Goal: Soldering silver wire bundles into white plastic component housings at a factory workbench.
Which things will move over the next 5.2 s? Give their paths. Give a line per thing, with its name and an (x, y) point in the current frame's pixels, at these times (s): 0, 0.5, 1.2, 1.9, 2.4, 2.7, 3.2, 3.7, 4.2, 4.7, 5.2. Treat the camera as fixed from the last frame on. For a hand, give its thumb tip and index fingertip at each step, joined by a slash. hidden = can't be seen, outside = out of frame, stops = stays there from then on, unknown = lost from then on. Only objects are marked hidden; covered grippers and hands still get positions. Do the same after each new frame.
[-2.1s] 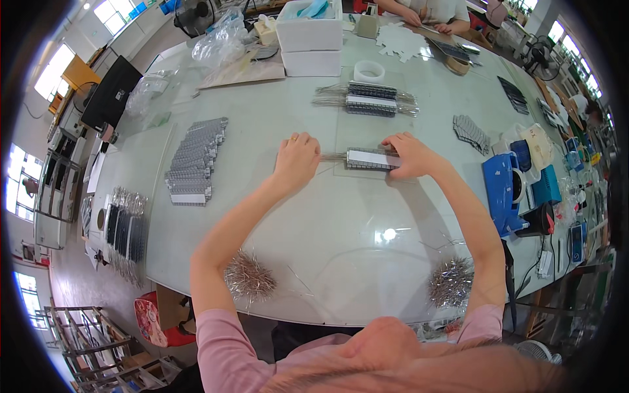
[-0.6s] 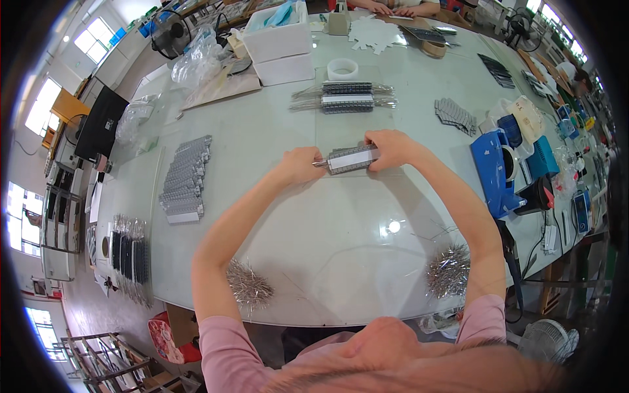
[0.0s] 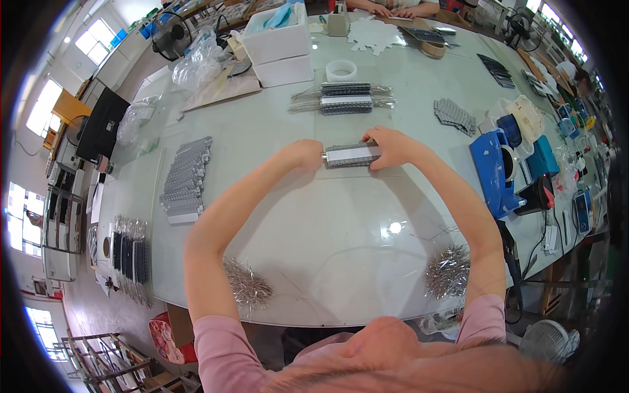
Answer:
bundle of grey-white strips with silver wires: (350, 155) (362, 155) (365, 154) (366, 153) (367, 154) (366, 154) (366, 155) (364, 141) (347, 93) stops
left hand: (321, 162)/(315, 160) (324, 156)/(318, 158) (328, 156)/(323, 156) (331, 166)/(318, 170) (325, 171)/(318, 166) (310, 175)/(306, 171) (316, 164)/(312, 171) (316, 143)/(308, 151) (304, 97)/(298, 102) stops
right hand: (374, 167)/(365, 142) (404, 167)/(398, 140) (405, 158)/(404, 156) (407, 144)/(406, 144) (407, 145)/(407, 145) (407, 145)/(406, 145) (407, 143)/(406, 142) (408, 133)/(407, 133) (388, 90)/(388, 89) stops

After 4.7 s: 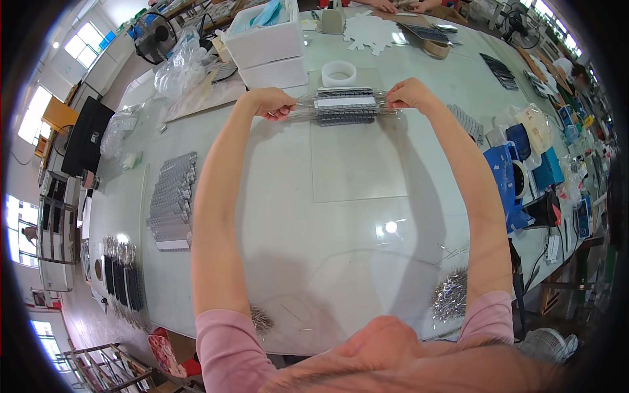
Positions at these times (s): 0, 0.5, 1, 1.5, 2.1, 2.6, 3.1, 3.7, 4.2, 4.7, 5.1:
left hand: (298, 103)/(290, 111) (293, 103)/(288, 113) (265, 102)/(257, 117) (183, 267)/(177, 259) (210, 325)/(197, 318) (215, 310)/(212, 309) (209, 287)/(193, 266) (192, 294)/(189, 293) (210, 311)/(202, 309) (194, 279)/(188, 275) (192, 252)/(187, 243)
right hand: (387, 98)/(387, 98) (386, 96)/(387, 98) (400, 94)/(407, 95) (417, 173)/(418, 167) (303, 289)/(315, 271) (293, 311)/(294, 303) (271, 309)/(271, 288) (256, 301)/(253, 271) (209, 272)/(208, 267) (266, 264)/(269, 259) (183, 217)/(180, 195)

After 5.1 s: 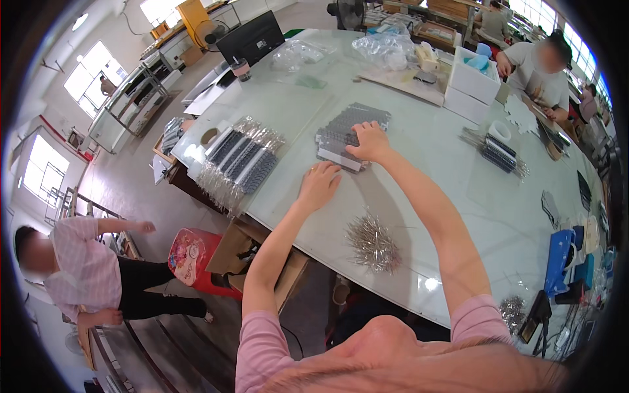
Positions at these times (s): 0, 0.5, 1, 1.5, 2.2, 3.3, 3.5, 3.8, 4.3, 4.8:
stack of grey-white patterned strips: (343, 149) (341, 147) (339, 147) (338, 147) (338, 146) (337, 147) (337, 147) (334, 149) (331, 153) (328, 156)
left hand: (338, 179)/(338, 169) (341, 175)/(341, 162) (341, 175)/(339, 162) (341, 174)/(340, 162) (342, 174)/(338, 158) (329, 171)/(333, 161) (329, 171)/(334, 162) (330, 171)/(335, 165) (316, 160)/(317, 158) (314, 157)/(319, 159)
right hand: (348, 149)/(354, 132) (336, 142)/(354, 133) (332, 137)/(353, 132) (330, 130)/(352, 132) (337, 127)/(352, 130) (326, 158)/(345, 136) (328, 158)/(344, 137) (335, 157)/(343, 137) (333, 161)/(339, 140) (330, 168)/(335, 144)

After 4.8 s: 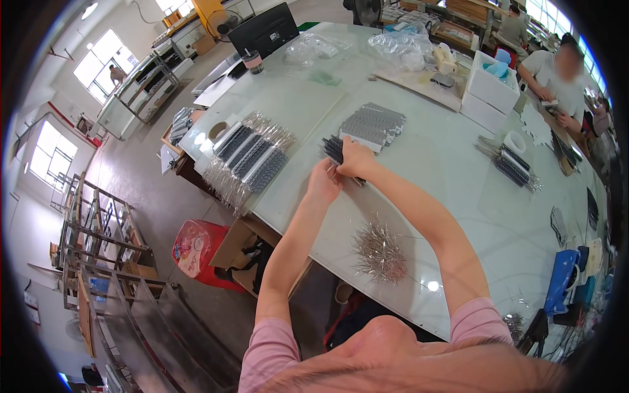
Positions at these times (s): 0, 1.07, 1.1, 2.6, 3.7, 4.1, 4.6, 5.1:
stack of grey-white patterned strips: (341, 157) (345, 164) (345, 164) (480, 256) (473, 253) stops
left hand: (327, 157)/(332, 159) (323, 154)/(333, 157) (323, 154)/(333, 157) (494, 251)/(488, 259) (483, 256)/(477, 256) (484, 256)/(479, 256) (483, 255)/(481, 255) (485, 253)/(484, 253)
right hand: (342, 169)/(349, 144) (334, 164)/(343, 159) (333, 163)/(340, 162) (484, 273)/(495, 254) (478, 270)/(490, 261) stops

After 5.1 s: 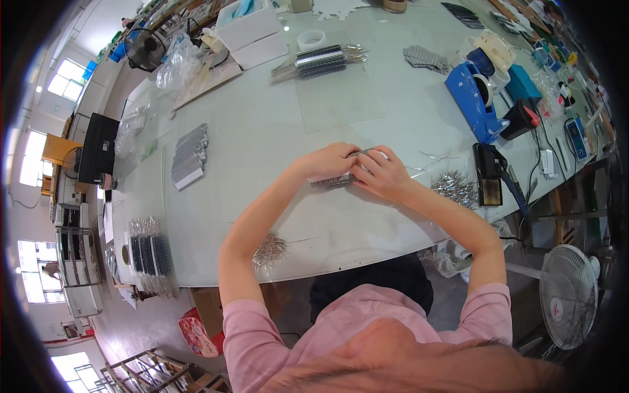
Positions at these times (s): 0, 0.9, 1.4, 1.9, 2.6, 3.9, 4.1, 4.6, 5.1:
stack of grey-white patterned strips: (337, 174) (349, 176) (349, 159) (348, 159) (345, 162) (356, 168) (356, 168) (351, 166) (350, 162)
left hand: (355, 158)/(361, 154) (345, 180)/(346, 144) (352, 195)/(342, 145) (349, 190)/(343, 148) (350, 197)/(350, 158) (343, 186)/(342, 157) (332, 156)/(329, 133) (336, 151)/(334, 133) (340, 150)/(340, 134)
right hand: (359, 176)/(359, 169) (356, 175)/(354, 170) (355, 176)/(355, 170) (360, 188)/(359, 171) (366, 194)/(354, 153) (383, 317)/(361, 317) (399, 162)/(383, 142) (388, 155)/(369, 139) (383, 149)/(376, 140)

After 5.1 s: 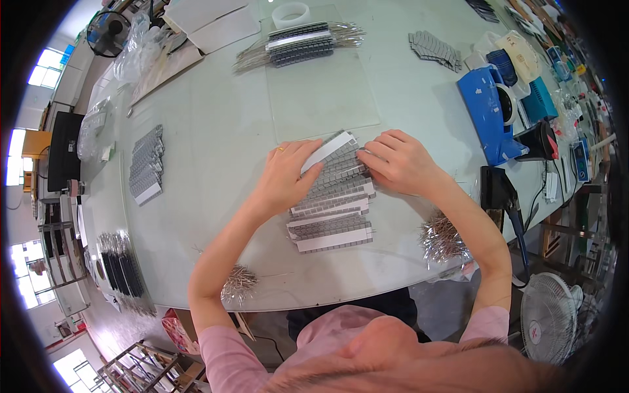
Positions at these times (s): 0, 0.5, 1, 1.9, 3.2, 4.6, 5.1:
stack of grey-white patterned strips: (331, 187) (333, 183) (332, 180) (328, 164) (330, 150) (318, 141) (326, 141)
left hand: (319, 166)/(320, 143) (330, 178)/(324, 142) (327, 170)/(325, 142) (318, 135)/(317, 152) (311, 157)/(324, 130) (313, 160)/(309, 140) (311, 153)/(307, 142)
right hand: (374, 166)/(367, 156) (368, 156)/(366, 149) (367, 151)/(367, 148) (367, 146)/(369, 142) (357, 147)/(351, 127) (347, 137)/(346, 127) (345, 140)/(342, 130)

